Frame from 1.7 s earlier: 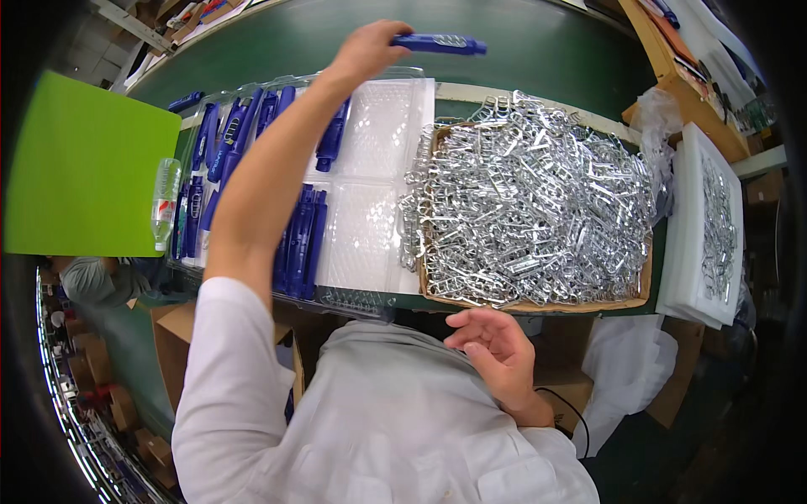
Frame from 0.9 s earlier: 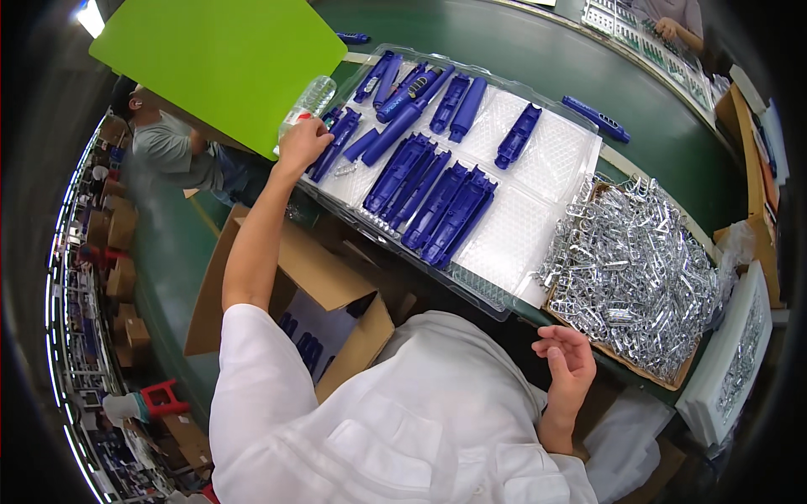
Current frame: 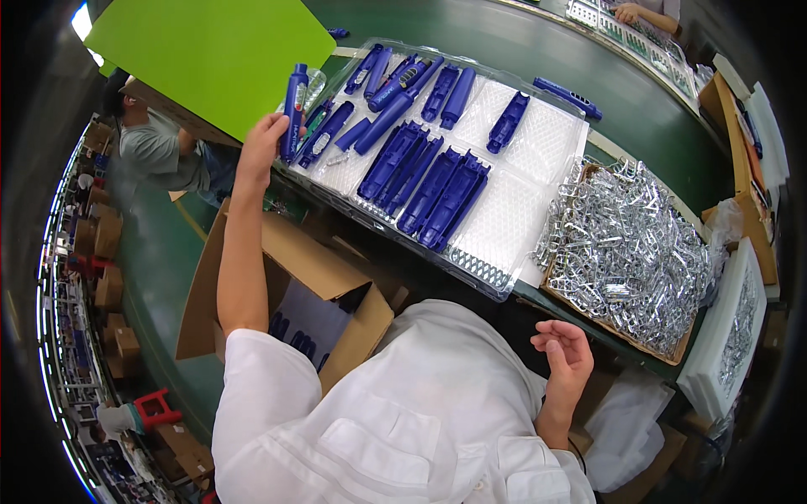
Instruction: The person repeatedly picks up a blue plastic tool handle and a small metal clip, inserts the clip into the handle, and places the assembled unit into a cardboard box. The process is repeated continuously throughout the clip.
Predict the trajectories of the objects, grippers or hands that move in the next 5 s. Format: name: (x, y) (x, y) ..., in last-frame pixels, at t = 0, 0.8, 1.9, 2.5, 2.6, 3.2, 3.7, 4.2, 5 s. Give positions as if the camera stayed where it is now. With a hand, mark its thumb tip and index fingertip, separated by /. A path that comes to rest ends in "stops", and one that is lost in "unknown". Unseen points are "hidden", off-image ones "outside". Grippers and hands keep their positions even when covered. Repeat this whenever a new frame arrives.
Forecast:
blue plastic handle shell: (294, 111) (524, 330) (533, 340) (528, 327) (526, 324) (528, 315) (522, 312) (533, 327) (527, 340)
silver metal clip insert: (300, 97) (533, 328) (538, 345) (534, 333) (531, 330) (532, 323) (516, 303) (518, 312) hidden
left hand: (287, 116)/(296, 120) (508, 326)/(519, 329) (516, 354)/(532, 325) (512, 336)/(519, 320) (508, 333)/(517, 316) (512, 330)/(509, 309) (507, 307)/(514, 309) (514, 318)/(518, 313) (497, 343)/(514, 319)
right hand: (550, 342)/(553, 324) (554, 322)/(547, 285) (527, 345)/(545, 315) (519, 332)/(536, 301) (517, 328)/(534, 299) (528, 327)/(533, 291) (528, 334)/(529, 320) (529, 327)/(534, 311) (714, 329)/(715, 317)

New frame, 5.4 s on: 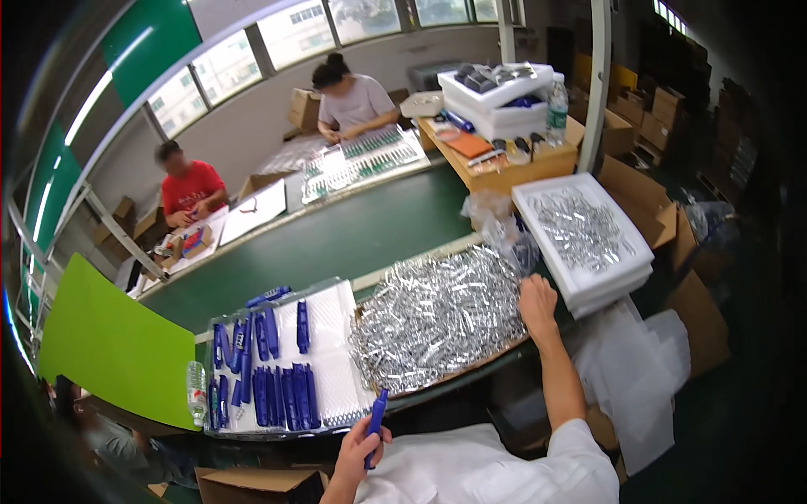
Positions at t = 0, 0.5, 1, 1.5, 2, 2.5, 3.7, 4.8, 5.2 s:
blue plastic handle shell: (375, 427) (378, 425) (375, 414) (364, 388) (345, 404) (327, 404) (374, 414) (384, 406) (385, 406)
silver metal clip insert: hidden hidden hidden (390, 392) (357, 415) (356, 405) (370, 408) (383, 408) (383, 407)
left hand: (376, 438)/(380, 415) (377, 433)/(395, 439) (365, 415)/(385, 403) (382, 409)/(378, 393) (360, 417)/(357, 404) (351, 413)/(345, 403) (360, 416)/(382, 409) (381, 416)/(389, 418) (383, 414)/(389, 414)
right hand: (527, 289)/(525, 289) (522, 292)/(517, 288) (524, 285)/(525, 282) (399, 397)/(391, 376) (361, 422)/(353, 401) (366, 407)/(363, 397) (380, 397)/(380, 394) (384, 400)/(382, 384) (383, 400)/(384, 386)

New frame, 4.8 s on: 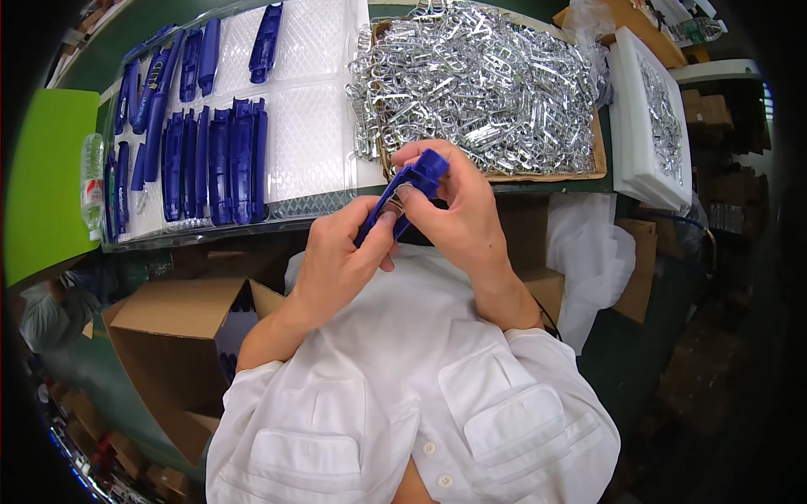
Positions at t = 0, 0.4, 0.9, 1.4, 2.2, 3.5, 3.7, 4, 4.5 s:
blue plastic handle shell: (398, 199) (397, 199) (399, 199) (399, 198) (391, 218) (414, 207) (390, 191) (263, 42) outside
silver metal clip insert: (396, 202) (393, 198) (394, 205) (394, 202) (394, 207) (411, 205) (381, 194) (261, 44) outside
left hand: (387, 216)/(396, 219) (389, 212)/(392, 211) (389, 217)/(392, 202) (394, 213)/(403, 217) (368, 228)/(398, 210) (377, 249)/(372, 197) (347, 237)/(340, 179) (225, 96)/(220, 44) outside
right hand: (405, 189)/(408, 157) (400, 188)/(407, 161) (406, 192)/(409, 161) (401, 198)/(403, 173) (407, 189)/(404, 154) (442, 202)/(427, 143) (450, 199)/(447, 138) (475, 218)/(476, 169) (484, 219)/(484, 185)

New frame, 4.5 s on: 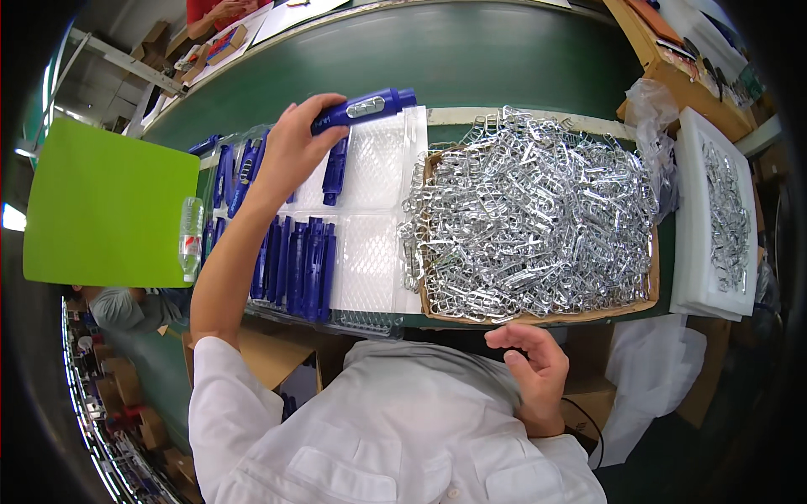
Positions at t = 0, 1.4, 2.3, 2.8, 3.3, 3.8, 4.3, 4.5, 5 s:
blue plastic handle shell: (363, 110) (292, 136) stops
blue plastic handle shell: (219, 236) (230, 240) (369, 368) (390, 327) (431, 350) (436, 338) (428, 328) (407, 327) (390, 341)
silver metal clip insert: hidden hidden (342, 385) (378, 342) (417, 369) (414, 359) (411, 349) (395, 343) (385, 344)
left hand: (342, 127)/(340, 98) (217, 258)/(216, 256) (321, 378)/(334, 352) (368, 364)/(387, 342) (405, 379)/(418, 358) (415, 366)/(422, 344) (410, 360)/(397, 331) (402, 358)/(394, 330) (392, 363)/(394, 332)
right hand: (505, 356)/(509, 327) (464, 354)/(458, 331) (401, 393)/(391, 358) (402, 386)/(406, 359) (422, 377)/(424, 332) (424, 353)/(427, 323) (418, 333)/(418, 303) (403, 347)/(398, 314) (405, 359)/(392, 344)

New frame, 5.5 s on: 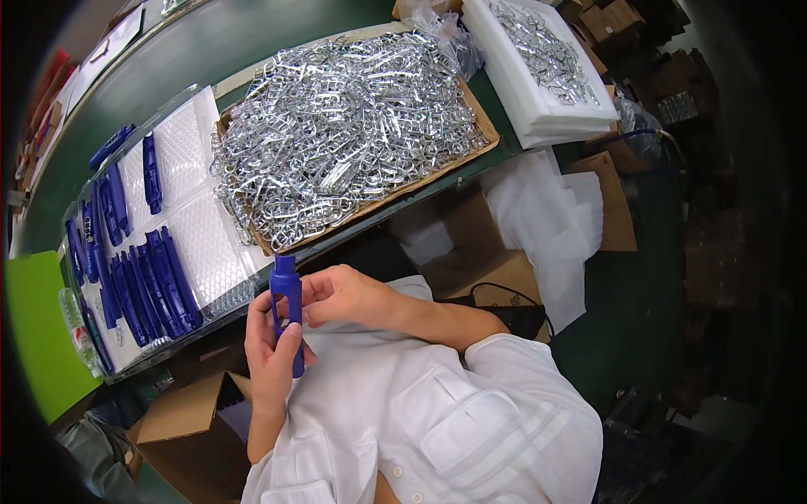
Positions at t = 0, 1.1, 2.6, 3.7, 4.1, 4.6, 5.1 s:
blue plastic handle shell: (288, 315) (282, 295) (285, 319) (259, 315) (263, 315) (279, 316) (276, 318)
silver metal clip insert: (285, 318) (334, 267) hidden (604, 92) hidden hidden hidden
left hand: (294, 326)/(278, 292) (302, 321)/(264, 280) (289, 347)/(283, 291) (269, 342)/(262, 293) (254, 329)/(270, 288) (257, 312)/(299, 291) (250, 312)/(287, 282)
right hand: (300, 316)/(288, 311) (348, 260)/(345, 256) (340, 278)/(295, 263) (597, 106)/(607, 101) (448, 140)/(444, 126) (394, 151)/(385, 143) (381, 172)/(362, 155)

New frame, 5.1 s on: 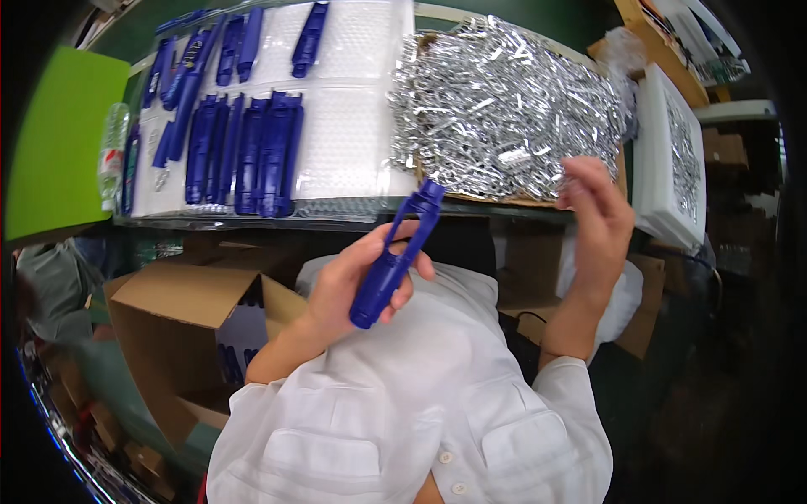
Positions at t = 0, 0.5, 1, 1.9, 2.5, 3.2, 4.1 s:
blue plastic handle shell: (397, 253) (409, 248) (408, 267) (421, 260) (433, 244) (446, 244) (452, 290)
silver metal clip insert: (566, 184) (445, 235) (434, 247) (423, 258) (429, 249) (443, 242) (463, 288)
left hand: (378, 233)/(422, 224) (400, 264)/(421, 218) (395, 282)/(419, 235) (403, 286)/(421, 240) (423, 270)/(432, 239) (430, 265)/(445, 241) (401, 314)/(417, 272)
right hand: (573, 186)/(568, 163) (466, 239)/(463, 219) (456, 237)/(464, 223) (443, 242)/(453, 240) (445, 238)/(449, 203) (461, 226)/(467, 205) (498, 307)/(502, 212)

